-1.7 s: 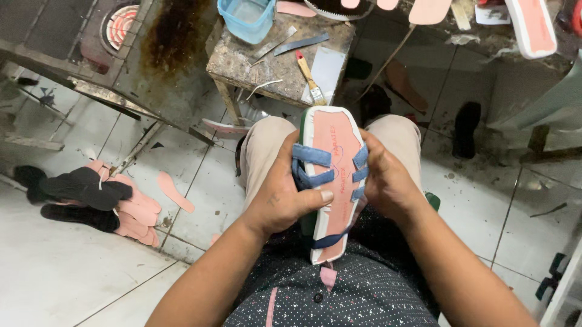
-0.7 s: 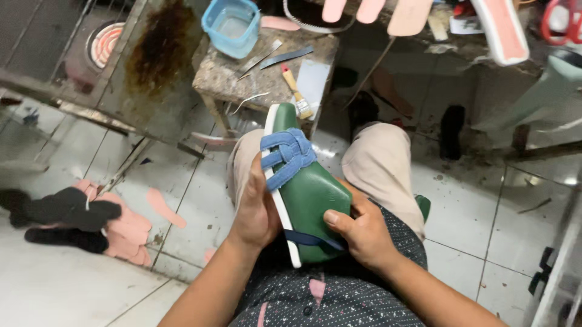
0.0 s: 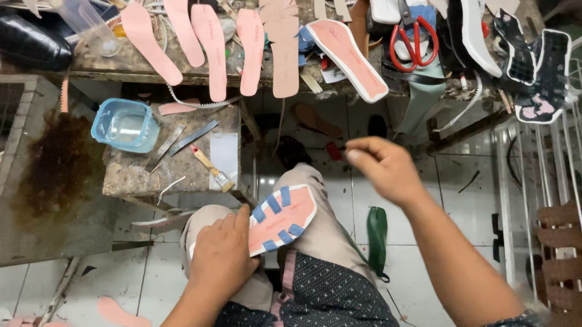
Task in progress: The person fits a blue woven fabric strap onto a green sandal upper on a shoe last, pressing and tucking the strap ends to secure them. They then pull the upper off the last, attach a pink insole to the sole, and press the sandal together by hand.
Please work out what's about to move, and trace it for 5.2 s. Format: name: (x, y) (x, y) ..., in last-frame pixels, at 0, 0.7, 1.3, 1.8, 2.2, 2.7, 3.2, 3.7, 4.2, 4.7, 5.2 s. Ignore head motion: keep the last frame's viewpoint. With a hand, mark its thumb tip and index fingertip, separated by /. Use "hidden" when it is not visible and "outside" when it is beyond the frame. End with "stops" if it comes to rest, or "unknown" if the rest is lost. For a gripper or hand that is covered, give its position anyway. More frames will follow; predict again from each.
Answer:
blue-strapped sandal on a green shoe last: (259, 227) (258, 246) (257, 241) (256, 227) (256, 227) (254, 241) (259, 239) (260, 241) (254, 240) (251, 251) (254, 248)
dark metal shank strip: (194, 137) (194, 137) (194, 137) (194, 137) (194, 137) (194, 137) (194, 137) (183, 143) (217, 167) (263, 198) (278, 202)
navy elastic band: (229, 283) (209, 249) (210, 249) (215, 250) (219, 250) (224, 251) (222, 257) (223, 256) (215, 252) (210, 257) (206, 254)
left hand: (253, 261)/(246, 203) (251, 252)/(247, 224) (254, 249)/(247, 221) (252, 253)/(245, 220) (254, 256)/(246, 220) (234, 259)/(220, 238) (232, 280)/(236, 262) (246, 285)/(230, 284) (231, 265)/(219, 270) (221, 265)/(206, 265) (206, 263)/(199, 268)
right hand: (353, 156)/(348, 146) (294, 233)/(287, 207) (272, 248)/(273, 210) (292, 228)/(281, 179) (280, 233)/(277, 184) (283, 244)/(274, 193) (253, 188)/(250, 168) (204, 138)/(185, 129) (208, 129)/(207, 127) (276, 204)/(276, 179) (282, 202)/(283, 188)

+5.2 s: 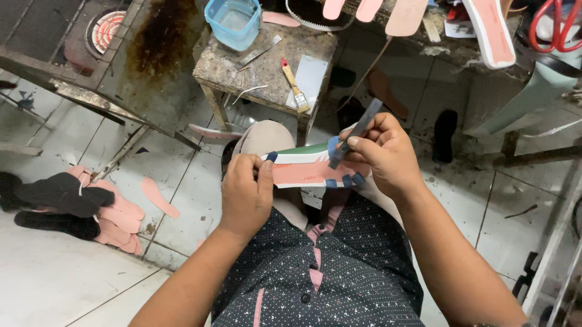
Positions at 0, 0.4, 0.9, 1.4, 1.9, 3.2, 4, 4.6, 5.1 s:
blue-strapped sandal on a green shoe last: (314, 169) (316, 162) (320, 161) (321, 159) (322, 159) (321, 160) (316, 166) (321, 165) (323, 162)
dark metal shank strip: (356, 133) (359, 139) (329, 163) (316, 167) (316, 168) (317, 172) (316, 177) (326, 177) (331, 174)
navy elastic band: (271, 157) (268, 156) (269, 161) (270, 162) (270, 163) (269, 163) (268, 176) hidden hidden
left hand: (269, 164)/(260, 167) (282, 170)/(258, 159) (272, 173)/(270, 146) (286, 174)/(274, 147) (286, 176)/(276, 150) (286, 173)/(279, 151) (294, 179)/(274, 153) (316, 183)/(294, 149) (315, 183)/(294, 147)
right hand: (355, 138)/(360, 127) (365, 136)/(367, 130) (355, 155)/(354, 144) (349, 165)/(348, 160) (349, 169)/(347, 163) (347, 169)/(344, 167) (339, 190)/(363, 124) (335, 189)/(361, 128) (345, 188)/(349, 136)

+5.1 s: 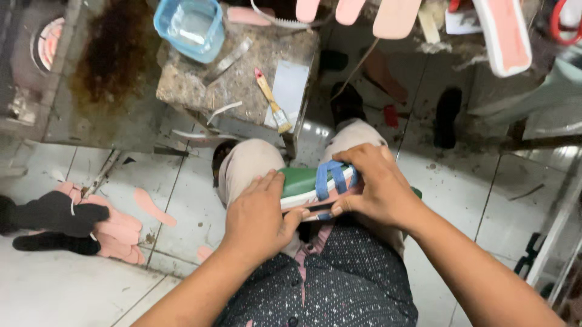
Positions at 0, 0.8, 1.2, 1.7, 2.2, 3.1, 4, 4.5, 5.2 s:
blue-strapped sandal on a green shoe last: (309, 191) (299, 182) (296, 187) (300, 192) (303, 191) (287, 194) (340, 174) (339, 181) (335, 182)
dark metal shank strip: (318, 207) (302, 193) (294, 195) (290, 216) (304, 208) (296, 216) stops
pink insole: hidden hidden outside outside outside (218, 164) (33, 101) (40, 58) (35, 55)
navy elastic band: hidden (247, 192) (252, 194) (252, 212) (256, 209) (253, 202) stops
left hand: (302, 212)/(277, 172) (274, 195)/(250, 166) (275, 198)/(265, 174) (275, 220)/(268, 186) (278, 214)/(272, 183) (260, 213)/(211, 191) (41, 112)/(31, 114) (49, 56)/(3, 47) (50, 55)/outside
right hand: (335, 216)/(337, 157) (328, 194)/(338, 130) (312, 203)/(308, 151) (306, 217)/(296, 171) (282, 158)/(275, 109) (312, 165)/(302, 157) (394, 138)/(400, 129) (382, 133)/(388, 124) (377, 130)/(382, 121)

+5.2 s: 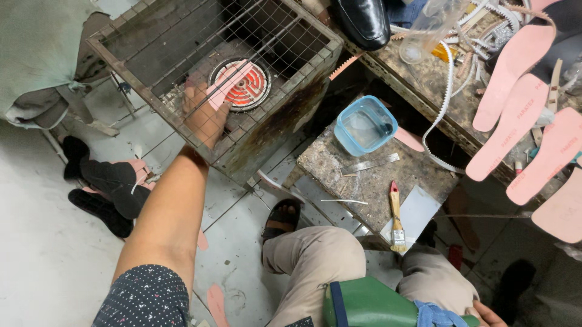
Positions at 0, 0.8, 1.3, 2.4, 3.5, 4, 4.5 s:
blue-strapped sandal on a green shoe last: (393, 307) (394, 307) (393, 308) (395, 309) outside outside outside
pink insole: (227, 86) (204, 95) (213, 88) (224, 88) (274, 258) outside outside
navy elastic band: (338, 304) (338, 304) (338, 304) (338, 304) (338, 304) (335, 316) (343, 296)
left hand: (237, 91)/(216, 65) (229, 95)/(216, 76) (191, 65)/(202, 69) (199, 76)/(198, 76) (199, 266)/(211, 264) outside/(347, 294) (347, 318)/(355, 291)
right hand: (462, 281)/(467, 273) (460, 278)/(467, 274) (463, 281)/(467, 280) (457, 280)/(460, 273) outside outside outside/(486, 319)

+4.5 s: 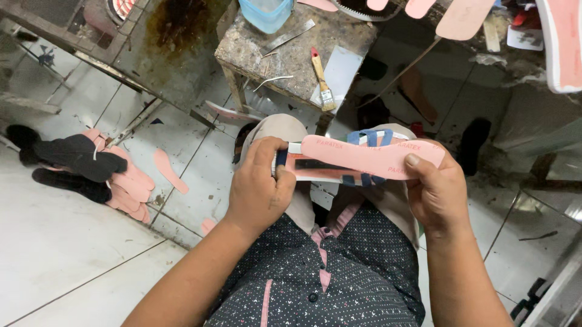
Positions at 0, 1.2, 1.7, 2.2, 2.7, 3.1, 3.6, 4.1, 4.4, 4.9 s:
pink insole: (373, 156) (368, 153) (360, 162) (354, 166) (352, 168) (348, 167) (342, 161) (338, 162) (345, 162) (330, 171)
navy elastic band: (281, 157) (279, 134) stops
left hand: (282, 168)/(280, 141) (310, 171)/(287, 138) (302, 167)/(291, 137) (302, 184)/(289, 139) (303, 167)/(293, 141) (299, 164)/(293, 142) (297, 159)/(292, 139) (300, 161)/(291, 141) (303, 165)/(291, 144) (308, 174)/(294, 151)
right hand: (412, 158)/(413, 143) (408, 154)/(403, 141) (403, 157)/(401, 143) (392, 162)/(395, 149) (388, 168)/(391, 158) (396, 161)/(396, 153) (403, 162)/(401, 161) (391, 159)/(392, 164) (375, 168)/(416, 139) (340, 182)/(362, 128)

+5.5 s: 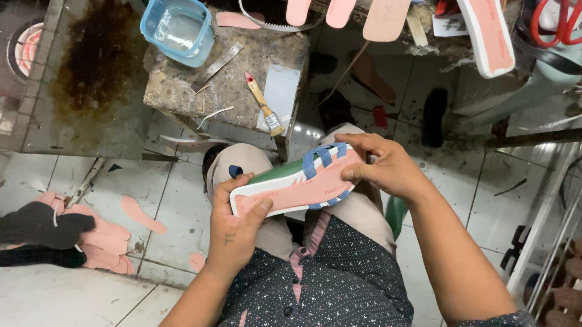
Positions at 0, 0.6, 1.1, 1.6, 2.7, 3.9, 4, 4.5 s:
blue-strapped sandal on a green shoe last: (296, 182) (293, 186) (291, 184) (295, 184) (293, 181) (291, 210) (290, 210) (295, 210)
pink insole: (300, 190) (293, 194) (272, 199) (286, 200) (297, 186) (294, 214) (293, 213) (299, 215)
left hand: (266, 203)/(247, 181) (264, 203)/(249, 170) (259, 203)/(248, 176) (261, 200)/(253, 178) (262, 185)/(257, 171) (290, 223)/(281, 187) (290, 222)/(280, 187) (288, 213)/(286, 185)
right hand: (345, 176)/(341, 140) (321, 194)/(323, 151) (278, 210)/(274, 180) (277, 209)/(265, 176) (319, 132)/(319, 137) (295, 215)/(290, 180) (295, 215)/(289, 187) (299, 198)/(296, 168)

